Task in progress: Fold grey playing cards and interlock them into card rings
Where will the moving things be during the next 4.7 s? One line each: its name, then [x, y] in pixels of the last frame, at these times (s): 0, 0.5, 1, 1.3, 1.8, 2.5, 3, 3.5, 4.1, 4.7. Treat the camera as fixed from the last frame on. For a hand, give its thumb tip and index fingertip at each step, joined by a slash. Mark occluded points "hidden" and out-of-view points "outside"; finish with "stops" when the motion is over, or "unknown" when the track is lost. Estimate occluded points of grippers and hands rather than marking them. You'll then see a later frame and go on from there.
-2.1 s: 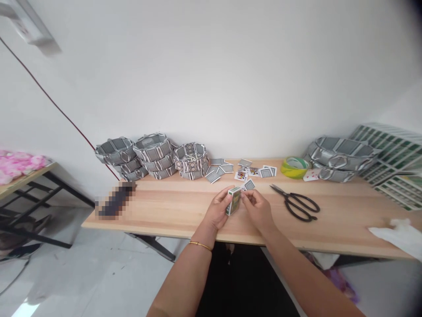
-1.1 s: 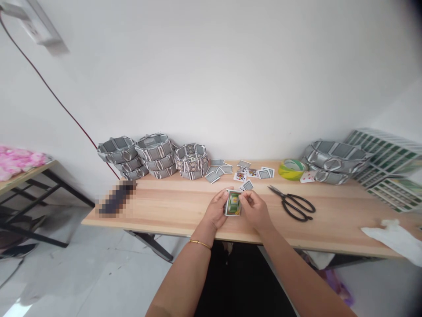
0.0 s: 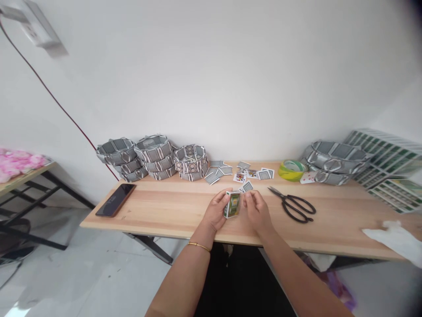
green playing card box: [233, 204] [233, 204] [233, 202] [224, 194] [226, 196] [237, 201] [240, 203] [234, 198] stops
left hand: [230, 196]/[231, 190] [232, 198]/[233, 190] [238, 204]/[233, 188] [234, 200]/[219, 182] [228, 201]/[221, 185] [231, 207]/[238, 190] [239, 210]/[242, 192] [241, 208]/[234, 188] [237, 205]/[237, 189] [234, 206]/[238, 192]
right hand: [247, 194]/[246, 199] [241, 198]/[242, 203] [244, 197]/[247, 197] [242, 200]/[242, 197] [245, 203]/[244, 202] [264, 193]/[271, 191] [264, 190]/[266, 188] [259, 191]/[255, 187] [242, 198]/[239, 197] [242, 199]/[240, 204]

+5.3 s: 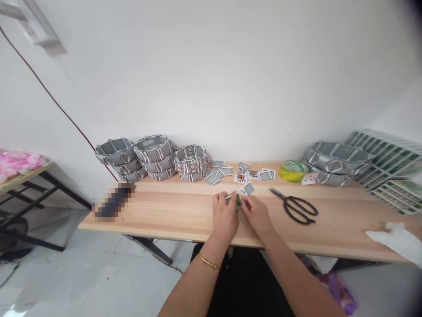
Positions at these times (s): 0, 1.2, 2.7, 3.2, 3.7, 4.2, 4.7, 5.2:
green playing card box: [234, 201] [240, 203] stops
left hand: [233, 205]/[237, 192] [238, 209]/[241, 197] [237, 210]/[238, 196] [239, 210]/[238, 196] [239, 215]/[242, 198] [244, 216]/[244, 199] [237, 211]/[243, 198] [241, 212]/[242, 197]
right hand: [241, 201]/[239, 203] [247, 202]/[248, 205] [247, 198]/[247, 204] [248, 198]/[249, 204] [249, 202]/[246, 205] [251, 201]/[248, 205] [247, 206]/[243, 209] [248, 206]/[245, 207]

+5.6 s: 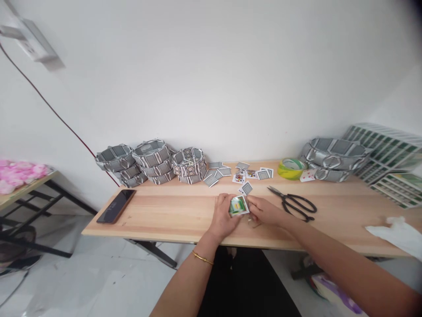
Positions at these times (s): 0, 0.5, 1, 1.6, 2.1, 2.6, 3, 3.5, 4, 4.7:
green playing card box: [239, 206] [240, 208] [243, 210] [227, 197] [226, 198] stops
left hand: [242, 215]/[238, 198] [244, 216]/[243, 198] [243, 220]/[245, 201] [235, 207]/[225, 190] [220, 194]/[230, 193] [216, 192]/[227, 193] [214, 192]/[230, 193] [212, 190]/[226, 191] stops
right hand: [249, 207]/[249, 211] [248, 203]/[250, 206] [249, 205]/[246, 206] [257, 194]/[256, 196] [253, 219]/[254, 224] unknown

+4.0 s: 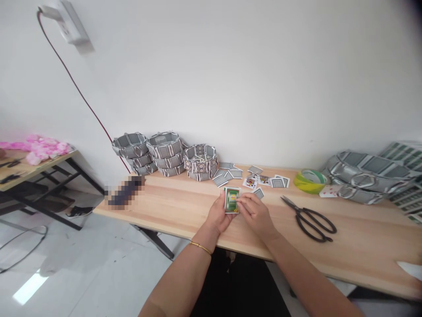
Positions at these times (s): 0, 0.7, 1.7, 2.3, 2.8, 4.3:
green playing card box: [232, 201] [232, 201] [234, 205] [233, 199] [225, 193] [230, 200]
clear plastic wrapper: hidden hidden [238, 205] [245, 200] [254, 197] [278, 200]
left hand: [223, 191]/[235, 193] [225, 191]/[236, 193] [230, 194]/[234, 194] [225, 193]/[221, 195] [215, 188]/[218, 189] [220, 191]/[217, 195]
right hand: [241, 204]/[236, 201] [243, 203]/[237, 197] [243, 206]/[242, 209] [252, 201]/[253, 202] [264, 195]/[266, 197] [299, 194]/[307, 195]

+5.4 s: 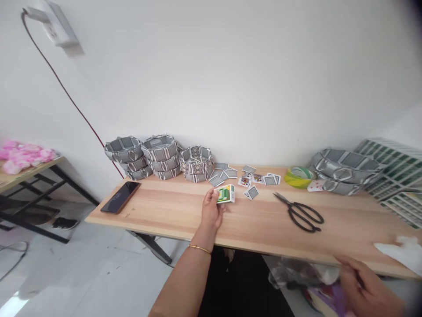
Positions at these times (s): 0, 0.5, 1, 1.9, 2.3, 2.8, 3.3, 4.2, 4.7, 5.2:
green playing card box: [225, 194] [232, 193] [240, 200] [236, 200] [237, 204] [235, 199] stops
left hand: [218, 190]/[217, 189] [230, 202]/[220, 187] [235, 204]/[229, 189] [234, 199]/[234, 192] [235, 199]/[237, 194] [242, 205]/[230, 187] [239, 206]/[236, 188] stops

